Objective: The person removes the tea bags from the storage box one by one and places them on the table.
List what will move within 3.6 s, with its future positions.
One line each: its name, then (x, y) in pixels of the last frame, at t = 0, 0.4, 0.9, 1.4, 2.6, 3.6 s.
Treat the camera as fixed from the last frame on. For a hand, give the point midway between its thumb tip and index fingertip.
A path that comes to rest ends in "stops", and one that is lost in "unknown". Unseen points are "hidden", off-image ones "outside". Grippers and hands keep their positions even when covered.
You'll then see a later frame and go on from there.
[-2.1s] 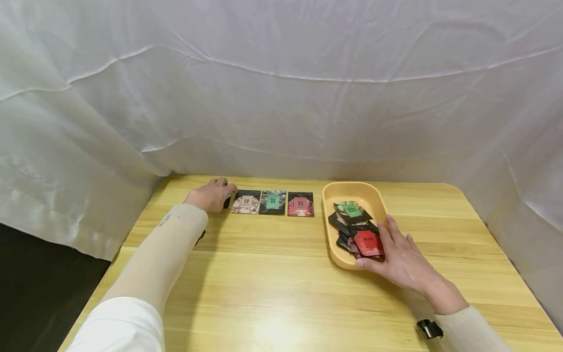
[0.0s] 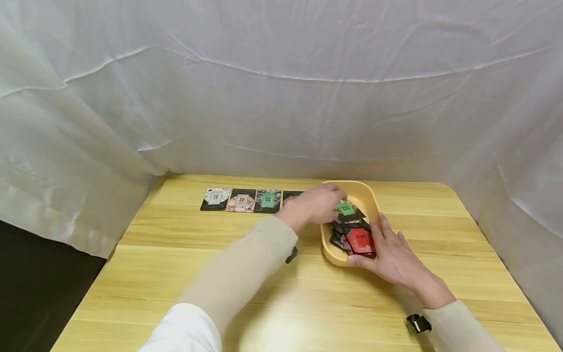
left hand: (344, 205) (356, 222) (357, 231) (353, 241) (354, 221) (355, 221)

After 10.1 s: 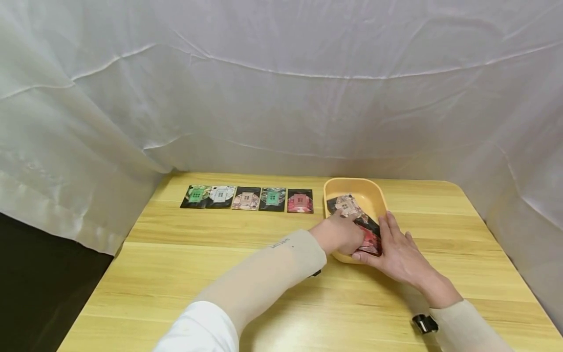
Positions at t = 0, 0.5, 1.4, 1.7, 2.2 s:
bright red and black tea bag: (368, 238) (366, 232) (367, 228) (368, 225) (366, 208)
left hand: (361, 248) (363, 231) (365, 233) (370, 227) (375, 212)

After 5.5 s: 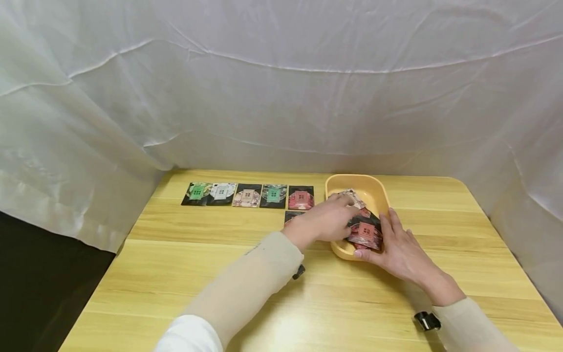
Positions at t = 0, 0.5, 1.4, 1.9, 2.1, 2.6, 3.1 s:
dusky red and black tea bag: (365, 232) (374, 236) (372, 235) (372, 235) (372, 232) (368, 227) (344, 207)
left hand: (357, 222) (376, 236) (377, 235) (379, 237) (378, 235) (369, 228) (351, 212)

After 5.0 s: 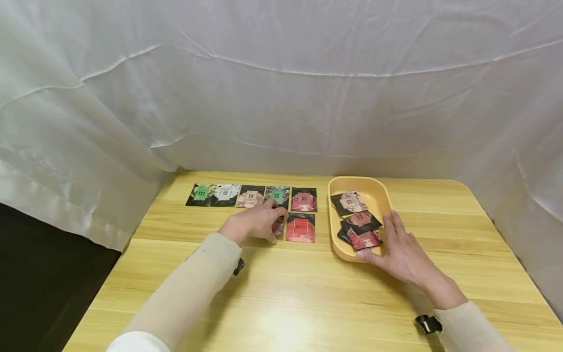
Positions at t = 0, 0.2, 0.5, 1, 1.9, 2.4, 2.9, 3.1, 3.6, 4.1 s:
beige and black tea bag: (349, 203) (349, 203) (349, 203) (349, 203) (349, 203) (349, 200) (351, 205) (354, 210) (359, 216) (364, 222)
left hand: (284, 229) (285, 229) (286, 230) (285, 228) (349, 215) (366, 218) (367, 228) (367, 234) (366, 227) (362, 228)

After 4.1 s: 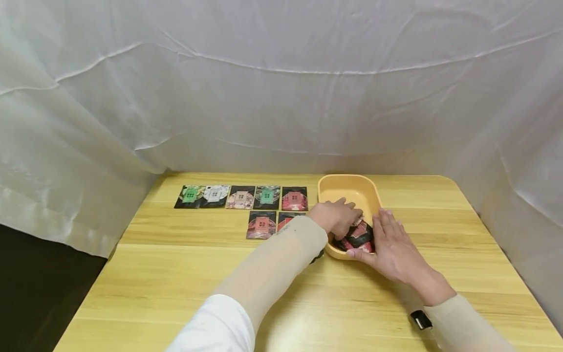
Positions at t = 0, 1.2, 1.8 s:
beige and black tea bag: (354, 220) (357, 219) (337, 212)
left hand: (352, 226) (366, 219) (344, 212)

